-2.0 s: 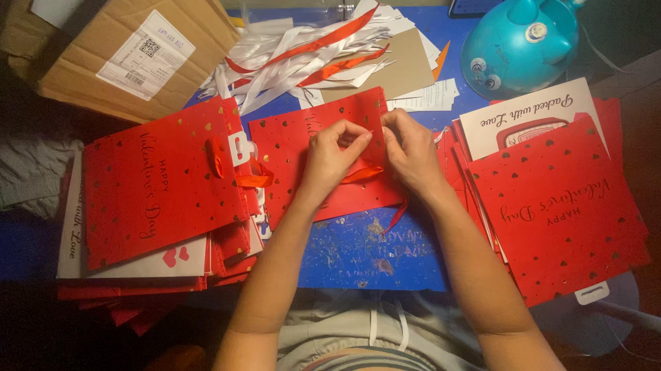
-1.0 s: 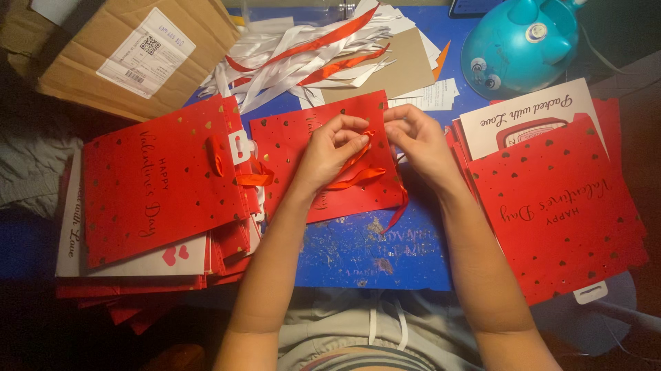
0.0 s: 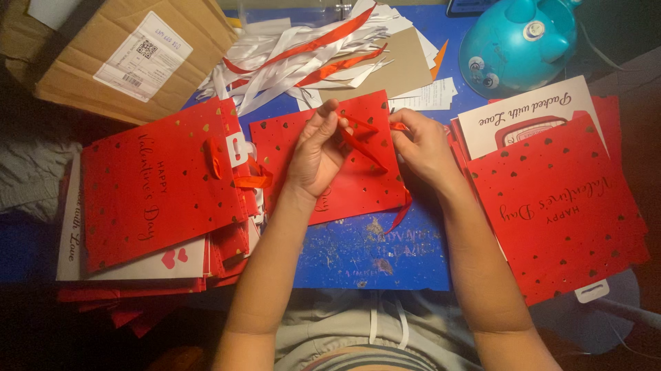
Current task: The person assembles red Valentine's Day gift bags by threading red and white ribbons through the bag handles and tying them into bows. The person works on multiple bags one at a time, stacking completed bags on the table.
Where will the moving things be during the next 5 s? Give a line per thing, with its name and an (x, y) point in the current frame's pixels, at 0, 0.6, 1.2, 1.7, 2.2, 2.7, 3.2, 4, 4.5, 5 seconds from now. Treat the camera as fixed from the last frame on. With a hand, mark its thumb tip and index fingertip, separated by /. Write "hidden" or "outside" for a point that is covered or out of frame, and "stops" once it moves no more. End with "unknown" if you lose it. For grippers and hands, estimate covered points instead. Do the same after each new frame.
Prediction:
red Valentine's gift bag with gold hearts: (325, 160) (330, 158) (328, 160) (327, 160) (328, 160) (325, 160) (322, 159) (320, 159) (317, 153) (361, 119)
red satin ribbon: (362, 144) (364, 134) (374, 139) (376, 146) (397, 129) (361, 176) (362, 146) (384, 157) (365, 125) (437, 86)
left hand: (331, 116)/(335, 104) (341, 116)/(356, 118) (390, 144)/(374, 135) (395, 145)/(365, 139) (385, 145)/(369, 141) (384, 153)/(371, 139) (368, 136)/(363, 131) (367, 135)/(356, 127) (358, 133)/(343, 113) (354, 111)/(346, 99)
right hand: (395, 130)/(389, 123) (432, 94)/(431, 97) (412, 114)/(408, 115) (396, 130)/(394, 130) (469, 100)/(462, 99) (358, 187)/(360, 179) (339, 199)/(361, 191) (396, 112)/(398, 112) (375, 132)/(364, 119) (449, 100)/(447, 85)

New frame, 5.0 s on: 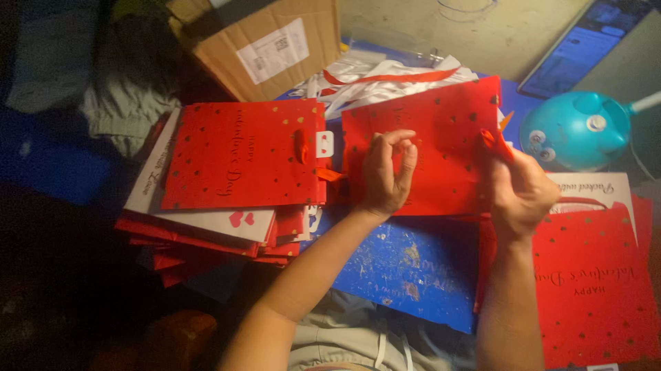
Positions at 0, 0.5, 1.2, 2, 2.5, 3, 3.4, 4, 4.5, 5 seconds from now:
red Valentine's gift bag with gold hearts: (423, 153) (481, 204) (268, 141) (251, 154) stops
red Valentine's gift bag with gold hearts: (591, 289) (591, 289) (591, 289) (591, 289) (584, 284) (415, 215) (389, 209) (388, 206) stops
red satin ribbon: (496, 144) (585, 180) (348, 128) (309, 140) stops
red satin ribbon: (434, 115) (434, 115) (434, 115) (434, 115) (434, 115) (434, 115) (434, 115) (434, 115) (433, 133) (553, 185)
left hand: (413, 145)/(409, 133) (383, 122)/(393, 120) (431, 153)/(422, 149) (416, 170)/(421, 164) (406, 162)/(409, 156) (375, 126)/(377, 121) (407, 171)/(413, 163) (404, 157)/(410, 149) (399, 159)/(404, 140) (423, 179)/(433, 170)
right hand: (496, 161)/(498, 148) (578, 213)/(588, 199) (379, 146)/(379, 118) (468, 215)/(518, 193) (516, 237)/(535, 219) (439, 233)/(459, 205) (393, 228)/(407, 199) (429, 133)/(430, 127) (440, 131)/(442, 126) (615, 200)/(623, 190)

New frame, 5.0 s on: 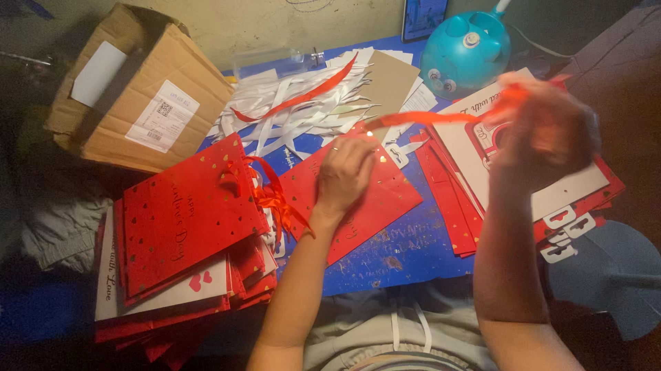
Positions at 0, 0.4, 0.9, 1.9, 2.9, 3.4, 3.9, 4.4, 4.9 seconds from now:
red Valentine's gift bag with gold hearts: (351, 194) (349, 193) (347, 195) (344, 195) (319, 158) (308, 158) (312, 158) stops
red satin ribbon: (439, 117) (476, 197) (470, 169) (472, 172) (399, 173) (451, 177) (450, 178) (368, 175) (364, 166)
left hand: (372, 155)/(376, 142) (402, 175)/(391, 153) (392, 173)/(383, 157) (381, 171)/(364, 161) (377, 161)/(354, 152) (352, 161)/(344, 153) (356, 165)/(347, 155) (358, 165)/(352, 153) (361, 171)/(356, 164)
right hand: (524, 96)/(526, 84) (510, 75)/(519, 76) (379, 141)/(378, 135) (380, 144)/(376, 147) (375, 133)/(374, 138) (362, 164)/(361, 162) (362, 166)/(364, 160) (362, 167)/(363, 161) (367, 169)/(368, 164)

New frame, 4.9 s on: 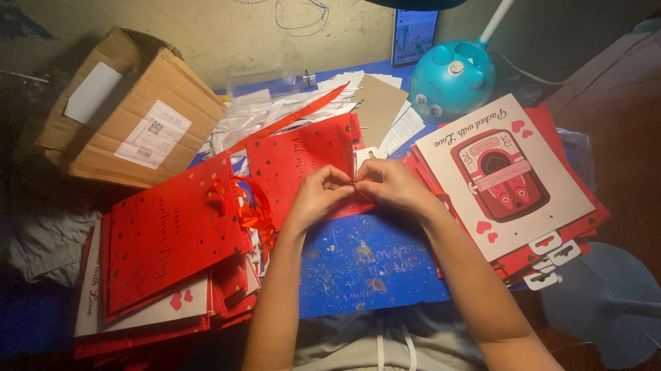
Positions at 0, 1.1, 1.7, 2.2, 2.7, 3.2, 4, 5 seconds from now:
red satin ribbon: (354, 183) (340, 175) (330, 165) (324, 157) (330, 154) (327, 147) (318, 151) (322, 152)
left hand: (353, 188)/(348, 180) (318, 154)/(317, 148) (353, 178)/(346, 179) (349, 169)/(350, 171) (359, 172)/(349, 162) (358, 166)/(342, 154) (355, 165)/(350, 155) (361, 167)/(364, 162)
right hand: (358, 186)/(359, 181) (361, 172)/(363, 180) (361, 174)/(354, 163) (364, 174)/(359, 165) (365, 173)/(362, 165) (363, 169)/(362, 162) (401, 137)/(402, 134) (427, 80)/(424, 66)

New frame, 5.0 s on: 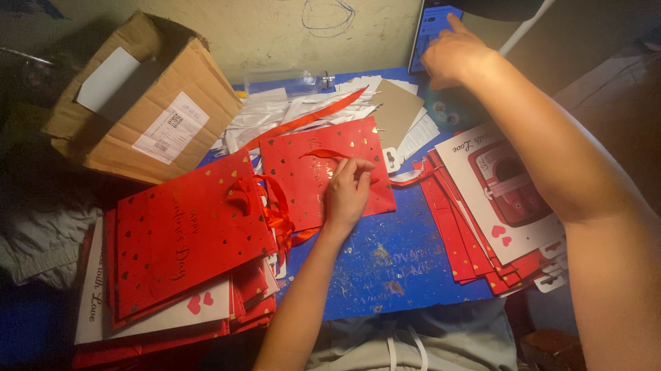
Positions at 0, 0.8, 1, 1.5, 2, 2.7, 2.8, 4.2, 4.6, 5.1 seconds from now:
red satin ribbon: (328, 155) (328, 156) (331, 156) (333, 155) (333, 155) (333, 154) (334, 155) (362, 152) (330, 145) (359, 154)
left hand: (368, 171)/(370, 166) (368, 175)/(371, 171) (372, 174)/(374, 170) (372, 175)/(376, 172) (372, 176)/(376, 173) (373, 176)/(376, 172) (373, 175)/(376, 171) (399, 179)/(403, 167) (367, 167)/(372, 152) (376, 191)/(373, 164)
right hand: (434, 89)/(430, 76) (427, 97)/(436, 69) (433, 87)/(437, 64) (433, 93)/(438, 73) (433, 94)/(436, 73) (439, 76)/(436, 66) (439, 75)/(436, 65) (399, 138)/(396, 142) (492, 156)/(486, 161) (481, 171)/(477, 184)

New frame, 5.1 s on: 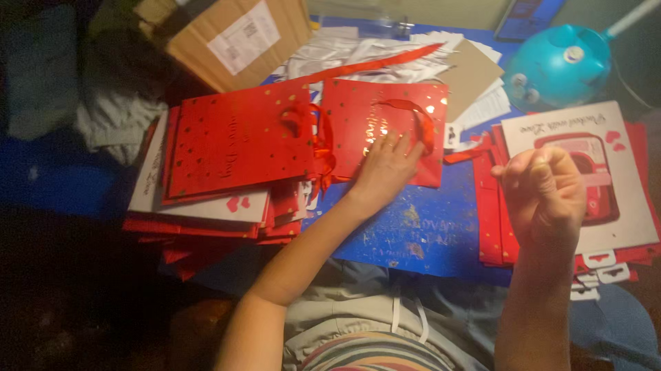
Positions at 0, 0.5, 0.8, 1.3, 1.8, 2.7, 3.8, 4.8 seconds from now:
red Valentine's gift bag with gold hearts: (382, 133) (381, 135) (400, 133) (419, 168) (424, 176) (422, 181) stops
red satin ribbon: (418, 111) (418, 111) (413, 107) (435, 90) stops
left hand: (416, 164)/(422, 135) (414, 189)/(411, 189) (414, 137)/(436, 119) (389, 108)/(398, 101) (402, 131)/(395, 93) (404, 187)/(417, 133) (417, 199)/(412, 126) (424, 188)/(407, 120)
right hand: (541, 160)/(532, 175) (449, 146)/(443, 145) (521, 161)/(517, 163) (456, 172)/(460, 151) (437, 180)/(438, 180) (427, 188)/(431, 185) (426, 188)/(429, 186) (442, 174)/(435, 173)

